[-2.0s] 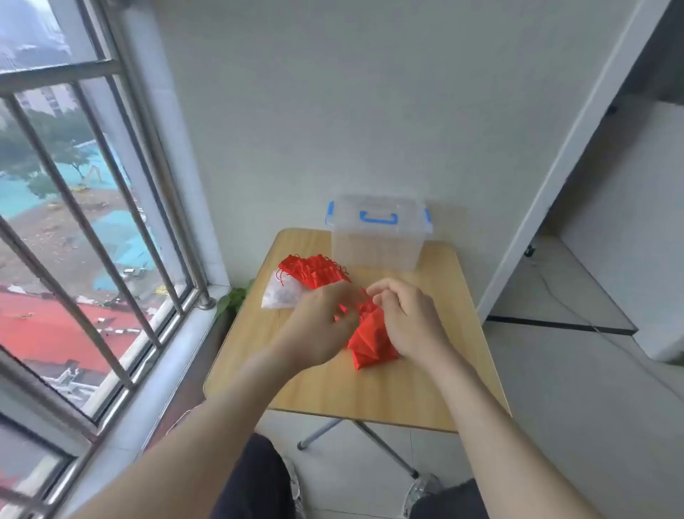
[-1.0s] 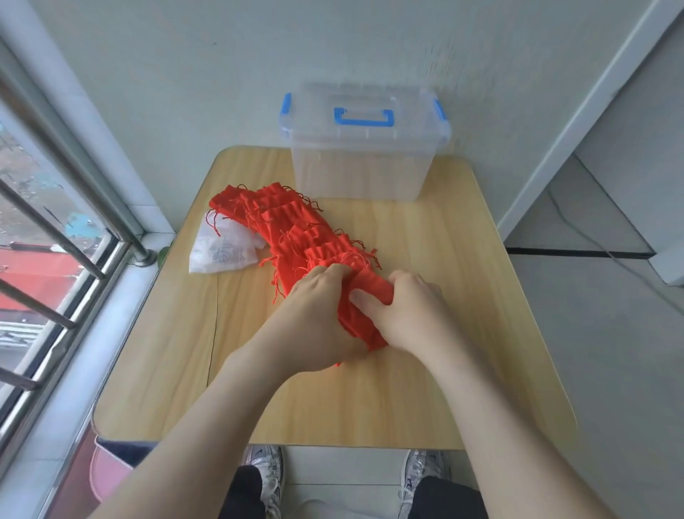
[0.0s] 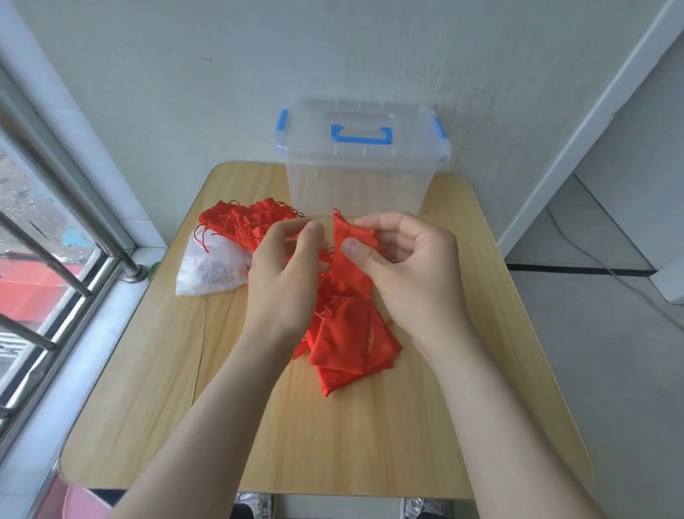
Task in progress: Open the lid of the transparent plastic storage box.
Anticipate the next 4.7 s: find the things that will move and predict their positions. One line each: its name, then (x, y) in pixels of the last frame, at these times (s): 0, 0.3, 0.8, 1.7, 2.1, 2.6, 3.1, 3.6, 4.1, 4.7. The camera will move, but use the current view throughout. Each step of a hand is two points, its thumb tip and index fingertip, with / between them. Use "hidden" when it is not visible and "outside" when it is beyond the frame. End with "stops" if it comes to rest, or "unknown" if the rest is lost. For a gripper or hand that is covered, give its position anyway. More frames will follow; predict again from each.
small red drawstring pouch: (351, 251) (343, 254) (337, 264) (315, 260) (320, 259) (343, 258) (348, 282) (349, 298) stops
left hand: (312, 224)/(326, 230) (326, 212)/(346, 231) (318, 224)/(339, 232) (264, 219)/(288, 215) (265, 208)/(292, 215) (281, 220)/(295, 217) (294, 220)/(307, 224) (347, 248)/(368, 261) (347, 250)/(367, 273) (349, 273)/(357, 287)
right hand: (348, 245)/(359, 229) (347, 242)/(348, 228) (333, 249)/(338, 241) (376, 240)/(376, 252) (388, 225)/(379, 222) (435, 216)/(414, 220) (436, 203)/(410, 218) (398, 205)/(372, 223) (364, 235)/(354, 249) (406, 202)/(381, 231)

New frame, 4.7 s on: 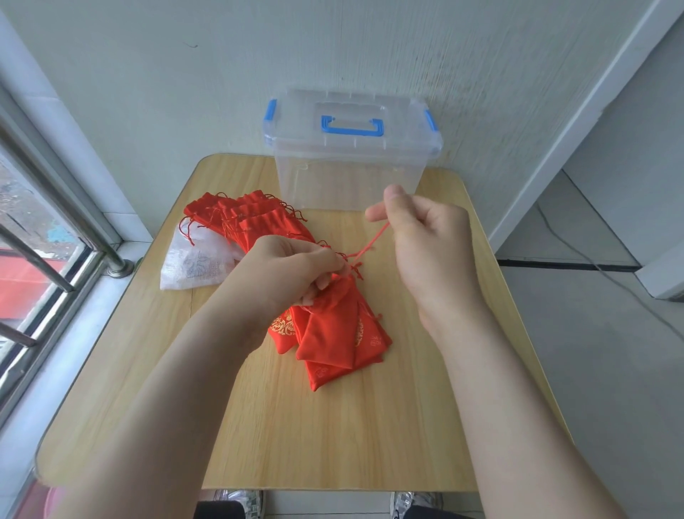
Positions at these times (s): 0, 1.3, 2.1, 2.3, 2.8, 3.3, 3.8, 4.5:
small red drawstring pouch: (333, 289) (329, 306) (328, 287) (338, 281) (342, 285) (341, 290) (341, 285) (336, 280)
left hand: (337, 264)/(344, 279) (336, 267)/(326, 297) (314, 255)/(306, 250) (318, 253)/(330, 247) (309, 222)/(322, 255) (329, 226)/(331, 266) (319, 225)/(326, 263) (323, 235)/(319, 259)
right hand: (395, 191)/(370, 221) (321, 285)/(321, 267) (336, 259)/(328, 264) (345, 246)/(336, 255) (360, 235)/(354, 239) (355, 249)/(345, 250) (372, 244)/(359, 260) (358, 242)/(365, 266)

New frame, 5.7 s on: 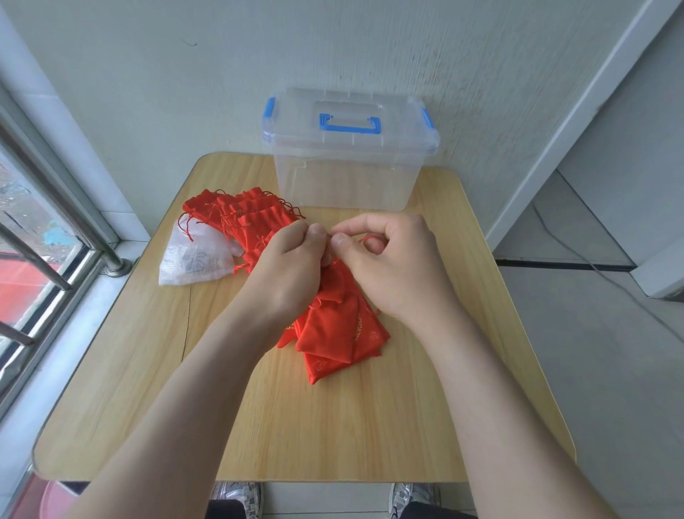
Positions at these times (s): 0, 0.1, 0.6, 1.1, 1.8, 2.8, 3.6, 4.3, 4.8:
small red drawstring pouch: (335, 280) (335, 281) (332, 285) (332, 289) (334, 291) (338, 294) (338, 288) (340, 279) (342, 275)
left hand: (317, 225)/(327, 258) (321, 227)/(329, 256) (332, 233)/(331, 259) (337, 243)/(336, 263) (338, 256)/(342, 266) (345, 273)/(354, 289) (335, 252)/(344, 263) (342, 252)/(334, 239) (335, 242)/(340, 235)
right hand: (346, 240)/(338, 245) (342, 240)/(335, 244) (342, 244)/(344, 256) (339, 243)/(351, 255) (345, 246)/(343, 254) (370, 224)/(363, 221) (351, 259)/(338, 246) (362, 253)/(346, 254) (357, 257)/(351, 252)

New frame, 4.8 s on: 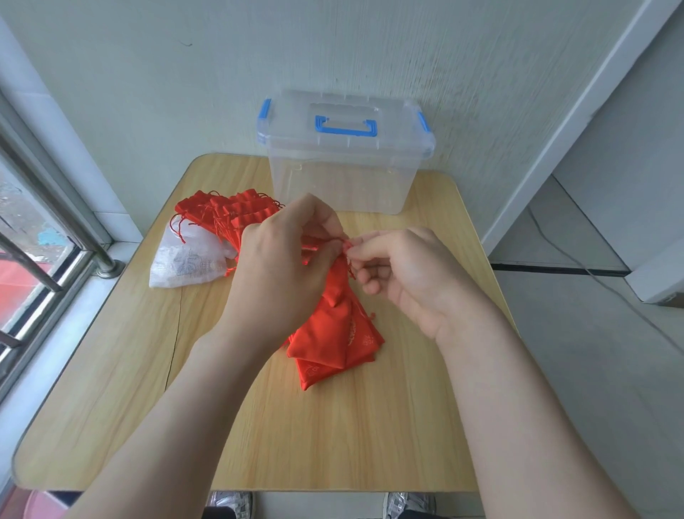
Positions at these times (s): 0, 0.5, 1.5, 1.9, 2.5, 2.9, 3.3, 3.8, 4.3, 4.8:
small red drawstring pouch: (335, 278) (335, 279) (335, 278) (332, 277) (330, 285) (324, 283) (326, 283) (329, 286) (335, 260) (303, 231)
left hand: (329, 245)/(333, 238) (334, 247)/(344, 236) (350, 248)/(344, 245) (325, 233)/(334, 254) (305, 222)/(329, 244) (312, 201)/(291, 255) (302, 207)/(287, 258) (285, 216)/(288, 246) (317, 227)/(337, 224) (296, 195)/(300, 214)
right hand: (351, 260)/(344, 255) (349, 252)/(345, 247) (355, 254)/(350, 248) (350, 252)/(347, 247) (344, 254)/(339, 248) (339, 257)/(336, 241) (348, 252)/(353, 262) (366, 256)/(355, 254) (353, 224)/(352, 222) (361, 213)/(351, 200)

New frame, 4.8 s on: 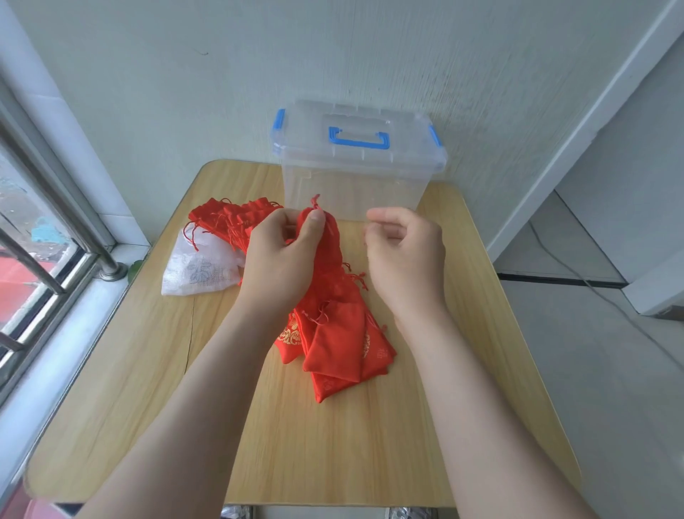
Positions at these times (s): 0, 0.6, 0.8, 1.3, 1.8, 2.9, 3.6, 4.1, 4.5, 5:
small red drawstring pouch: (322, 244) (311, 227) (314, 226) (342, 235) (357, 239) (272, 160) (252, 164) (304, 189) (348, 210) hidden
clear lid with blue handle: (359, 136) (356, 136) (358, 139) (372, 155) (372, 155) (364, 160) (365, 159) (375, 150) (508, 130) (494, 260)
clear plastic storage box: (355, 186) (346, 184) (347, 188) (370, 203) stops
left hand: (316, 209)/(319, 227) (314, 208)/(310, 222) (315, 209)/(315, 216) (331, 248)/(349, 200) (345, 245)/(366, 206) (278, 146)/(277, 174) (258, 142)/(250, 167) (277, 186)/(251, 165) (390, 202)/(381, 184) (370, 180)/(360, 175)
right hand: (378, 227)/(369, 214) (382, 186)/(366, 144) (393, 185)/(370, 150) (451, 167)/(475, 158) (454, 171)/(458, 176) (380, 169)/(371, 164) (364, 160)/(375, 169) (338, 175)/(375, 154) (446, 109)/(501, 125) (444, 224)/(473, 238)

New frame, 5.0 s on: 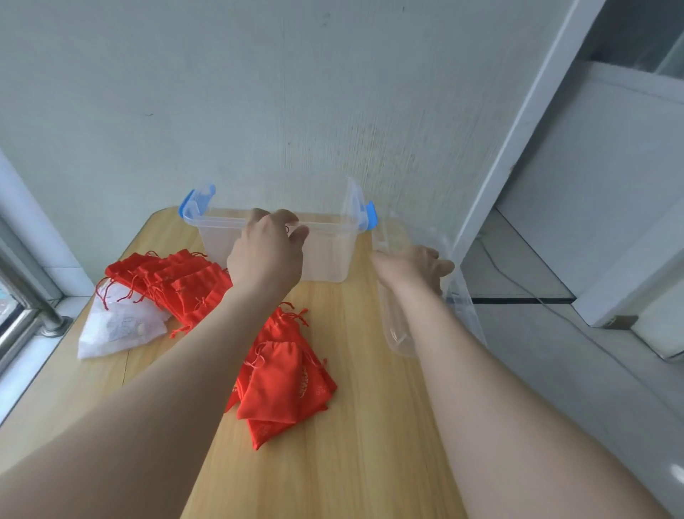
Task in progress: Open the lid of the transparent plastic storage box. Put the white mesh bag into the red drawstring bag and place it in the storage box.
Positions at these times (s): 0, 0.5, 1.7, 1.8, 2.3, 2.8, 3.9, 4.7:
small red drawstring pouch: hidden hidden (251, 192) (250, 186) (228, 250) stops
clear lid with blue handle: (425, 287) (403, 282) (400, 271) stops
small red drawstring pouch: (273, 382) (273, 382) (273, 382) (273, 382) (273, 382) (273, 382) (295, 313) (306, 315)
left hand: (300, 221)/(293, 217) (298, 228)/(290, 219) (202, 291)/(213, 266) (209, 300)/(230, 279) (212, 312)/(239, 306) (235, 331)/(257, 327) (288, 283)/(297, 305) (266, 292)/(269, 305)
right hand: (377, 256)/(408, 268) (361, 281)/(386, 264) (257, 175)/(259, 175) (263, 168)/(268, 164) (228, 186)/(227, 195) (293, 302)/(288, 291) (308, 304)/(309, 291) (335, 274)/(341, 266)

